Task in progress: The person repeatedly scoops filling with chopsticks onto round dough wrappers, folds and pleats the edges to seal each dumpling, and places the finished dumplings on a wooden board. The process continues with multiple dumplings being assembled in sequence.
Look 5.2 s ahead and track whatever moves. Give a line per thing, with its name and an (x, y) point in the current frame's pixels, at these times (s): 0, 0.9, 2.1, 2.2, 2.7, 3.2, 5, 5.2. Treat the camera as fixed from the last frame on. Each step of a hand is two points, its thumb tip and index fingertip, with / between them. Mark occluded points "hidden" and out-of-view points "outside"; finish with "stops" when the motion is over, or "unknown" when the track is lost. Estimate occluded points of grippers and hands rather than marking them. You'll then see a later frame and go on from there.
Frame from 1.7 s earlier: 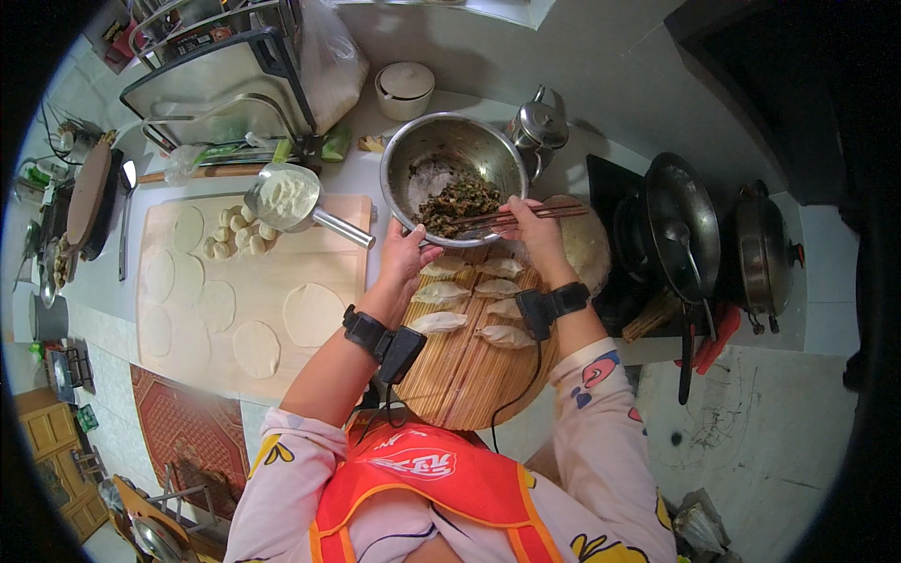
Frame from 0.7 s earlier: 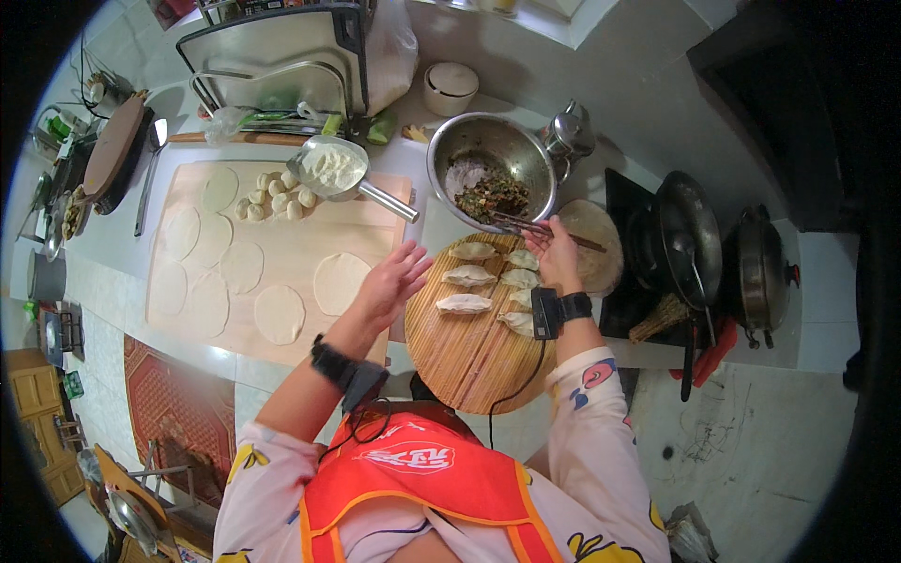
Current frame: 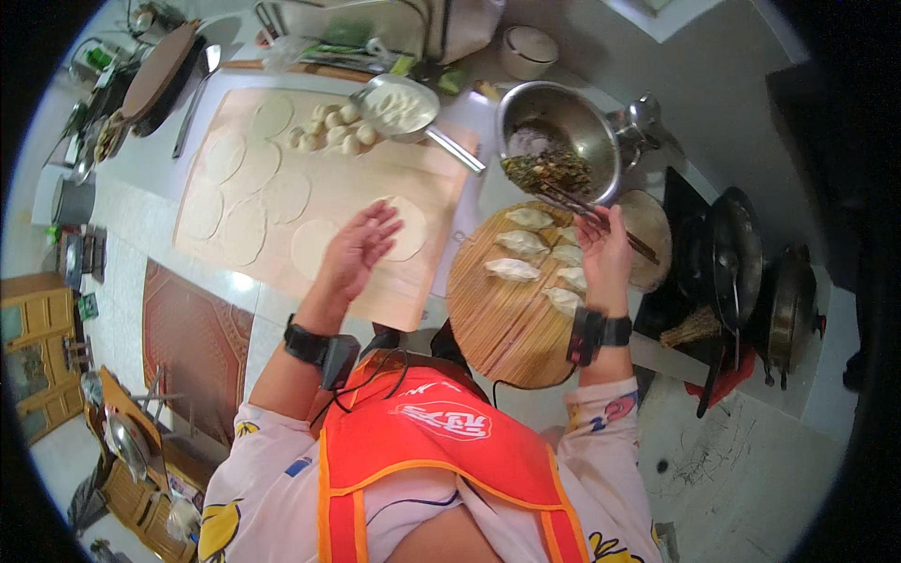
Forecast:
pair of brown chopsticks: (598, 222) (483, 252) (503, 238) (545, 213) (627, 218) (468, 238) (475, 256) (487, 259)
portion of chopped vegetable filling: (524, 172) (391, 229) (396, 231) (396, 231) (396, 231) (394, 229) stops
left hand: (374, 221)/(384, 204) (343, 256)/(351, 240) (357, 260)/(358, 239) (353, 260)/(354, 239) (353, 257)/(353, 237) (383, 290)/(392, 265) stops
right hand: (615, 209)/(594, 210) (508, 246)/(489, 242) (539, 229)/(516, 234) (588, 220)/(564, 221) (635, 197)/(617, 196) (483, 218)/(469, 228) (501, 244)/(484, 249) (509, 248)/(490, 251)

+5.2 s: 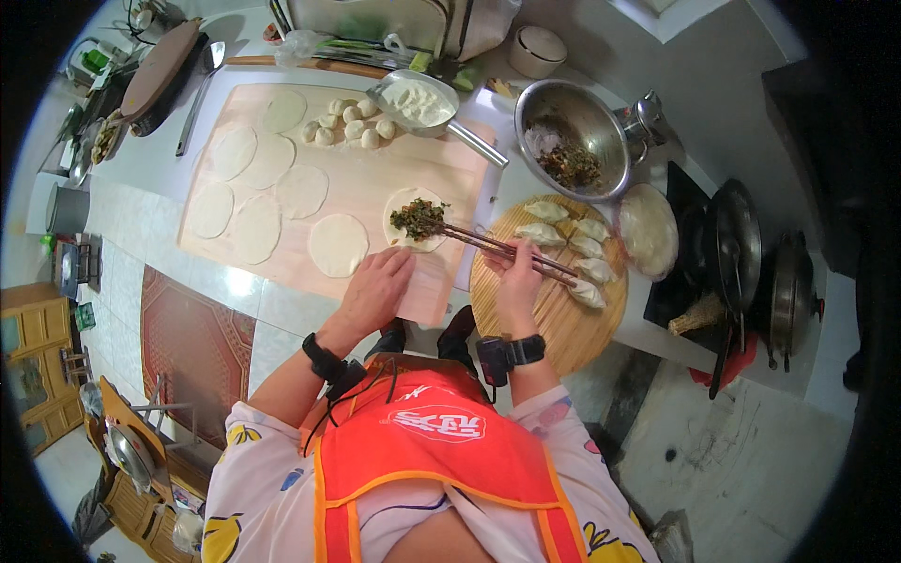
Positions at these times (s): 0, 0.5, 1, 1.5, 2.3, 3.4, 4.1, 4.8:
pair of brown chopsticks: (507, 252) (493, 239) (480, 229) (518, 248) (542, 238) (492, 240) (486, 243) (487, 245)
right hand: (528, 240)/(509, 244) (506, 223)/(489, 233) (503, 215)/(486, 223) (531, 234)/(514, 239) (560, 228)/(545, 234) (507, 224)/(491, 232) (507, 228)/(491, 234) (513, 234)/(496, 240)

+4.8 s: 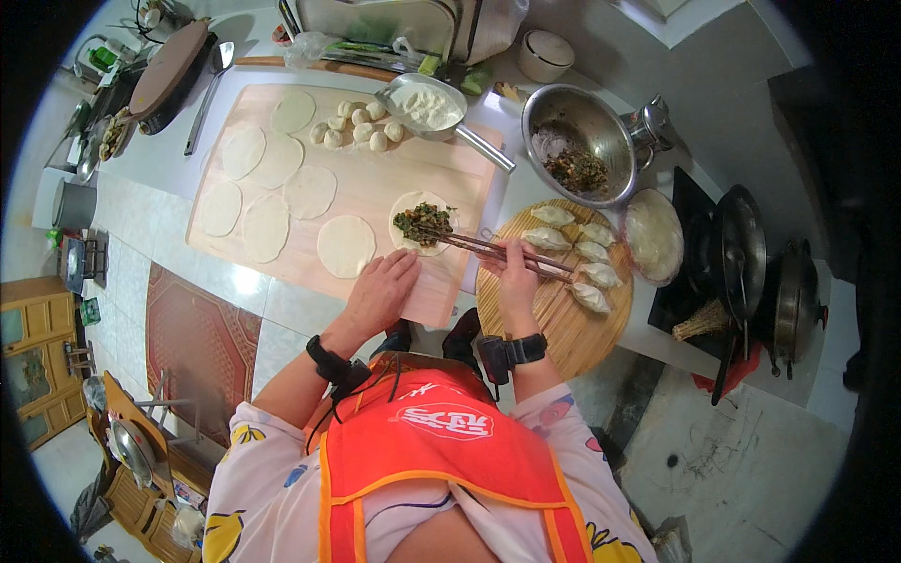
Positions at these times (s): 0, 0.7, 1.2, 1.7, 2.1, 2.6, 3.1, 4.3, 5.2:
pair of brown chopsticks: (493, 249) (516, 243) (513, 227) (617, 207) (597, 217) stops
round dough wrapper: (421, 224) (421, 224) (421, 224) (421, 224) (421, 224) (425, 220) (431, 224) (435, 228) (437, 233)
left hand: (406, 287)/(416, 263) (407, 288)/(416, 264) (406, 288)/(416, 264) (402, 280)/(412, 260) (402, 259)/(405, 250) (407, 250)/(405, 241) (414, 238)/(411, 229) (418, 239)/(422, 220) (424, 205)/(426, 206)
right hand: (519, 238)/(502, 244) (526, 227)/(509, 236) (532, 210)/(513, 219) (608, 184)/(606, 191) (534, 255)/(545, 245) (443, 258)/(440, 250) (451, 240)/(454, 239) (456, 244)/(458, 230) (459, 226)/(457, 224)

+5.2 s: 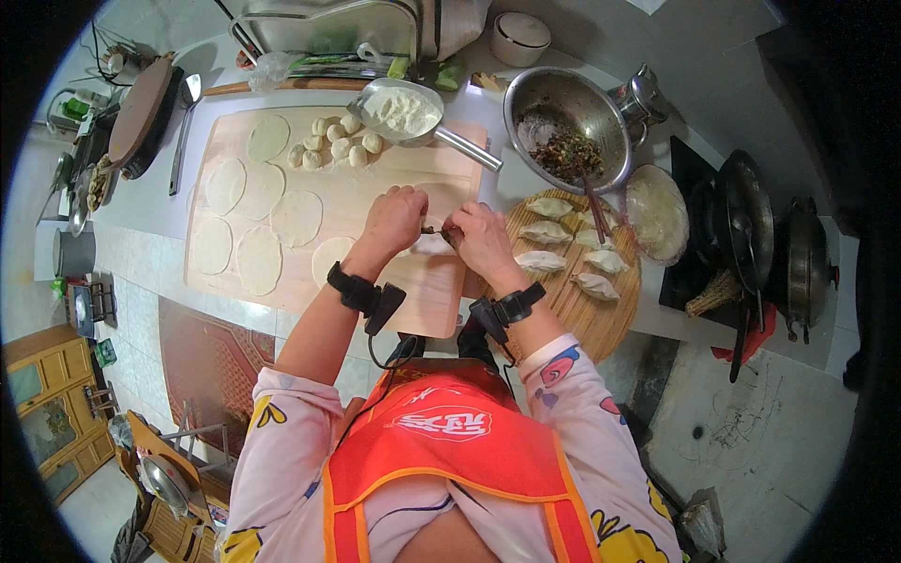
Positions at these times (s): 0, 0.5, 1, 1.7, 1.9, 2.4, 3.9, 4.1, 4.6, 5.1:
round dough wrapper: (432, 239) (434, 240) (435, 239) (424, 258) (423, 250) (432, 245) (435, 244) (436, 244) (424, 245) (401, 242)
left hand: (416, 213)/(417, 213) (422, 217)/(422, 216) (423, 244)/(423, 229) (412, 296)/(423, 276) (411, 286)/(424, 263) (414, 268)/(423, 247) (436, 262)/(443, 250) (435, 261)/(445, 247) (395, 250)/(393, 228) (394, 256)/(388, 227)
right hand: (454, 230)/(451, 228) (450, 225)/(444, 218) (442, 245)/(445, 232) (453, 281)/(445, 271) (451, 275)/(446, 264) (457, 260)/(457, 239) (454, 254)/(455, 245) (459, 256)/(463, 245) (462, 255)/(460, 237) (409, 257)/(408, 232)

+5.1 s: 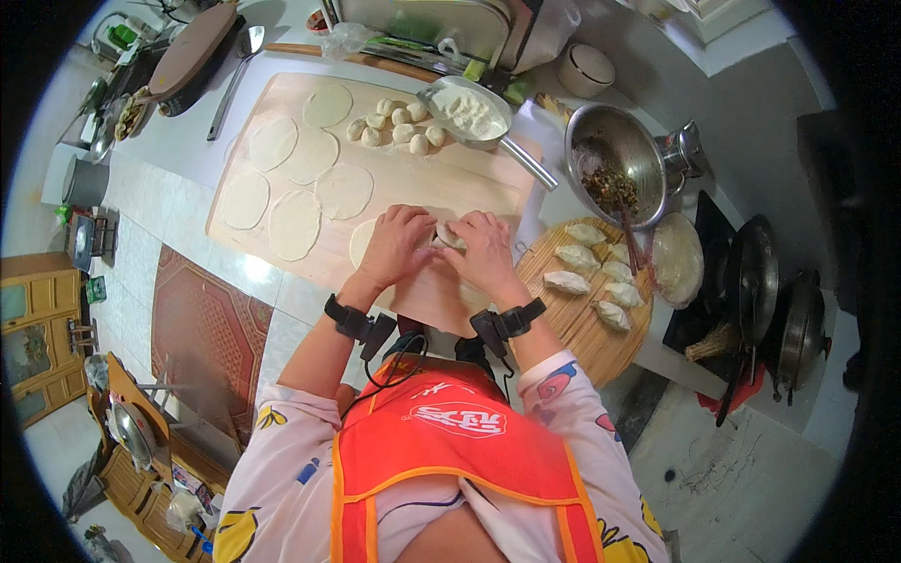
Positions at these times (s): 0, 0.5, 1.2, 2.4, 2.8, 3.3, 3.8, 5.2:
round dough wrapper: (442, 236) (442, 239) (440, 244) (470, 244) (468, 245) (467, 245) (470, 248) (616, 344)
left hand: (431, 249)/(431, 220) (433, 246)/(435, 230) (433, 250)/(434, 237) (445, 266)/(458, 253) (433, 247)/(431, 237) (420, 251)/(434, 233) (432, 254)/(442, 222) (476, 283)/(486, 270)
right hand: (446, 253)/(450, 229) (450, 248)/(448, 236) (452, 260)/(448, 255) (481, 266)/(478, 259) (495, 262)/(498, 252) (493, 261)/(496, 253) (476, 262)/(482, 245) (580, 328)/(584, 324)

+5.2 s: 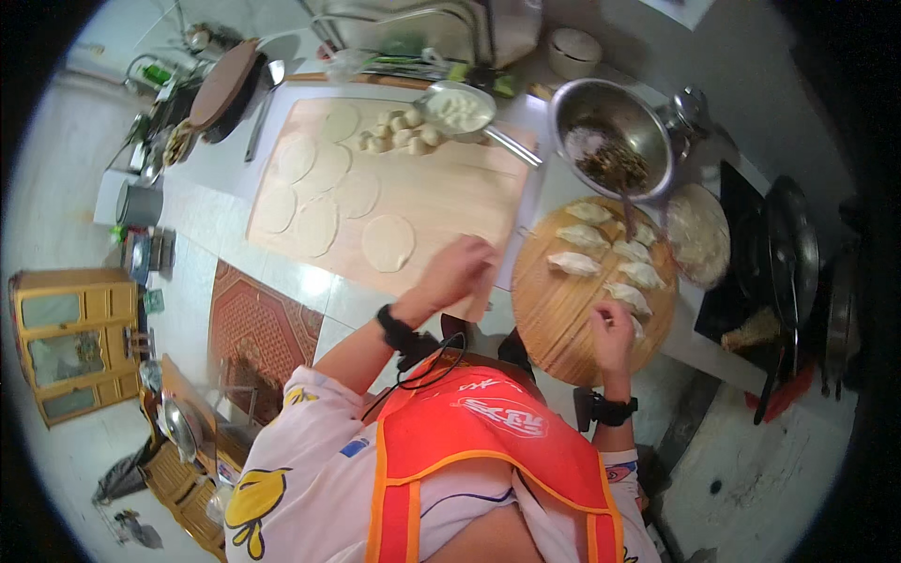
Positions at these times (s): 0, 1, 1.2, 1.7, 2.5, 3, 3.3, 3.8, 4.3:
pair of brown chopsticks: (626, 208) (626, 208) (626, 208) (665, 180) (674, 198) (649, 190) (636, 206) (655, 221) (643, 221)
round dough wrapper: (389, 242) (461, 237) (468, 229) (460, 225) stops
left hand: (480, 270)/(488, 256) (441, 225)/(441, 213) (469, 208)/(469, 194) (569, 174)/(563, 166) (572, 186)/(568, 167) stops
right hand: (591, 312)/(595, 307) (471, 228)/(481, 219) (568, 234)/(593, 223) (646, 172)/(645, 170) (663, 185)/(654, 185) (645, 187)/(636, 189) (629, 204)/(628, 207) (651, 210)/(644, 212) (649, 217)/(638, 214)

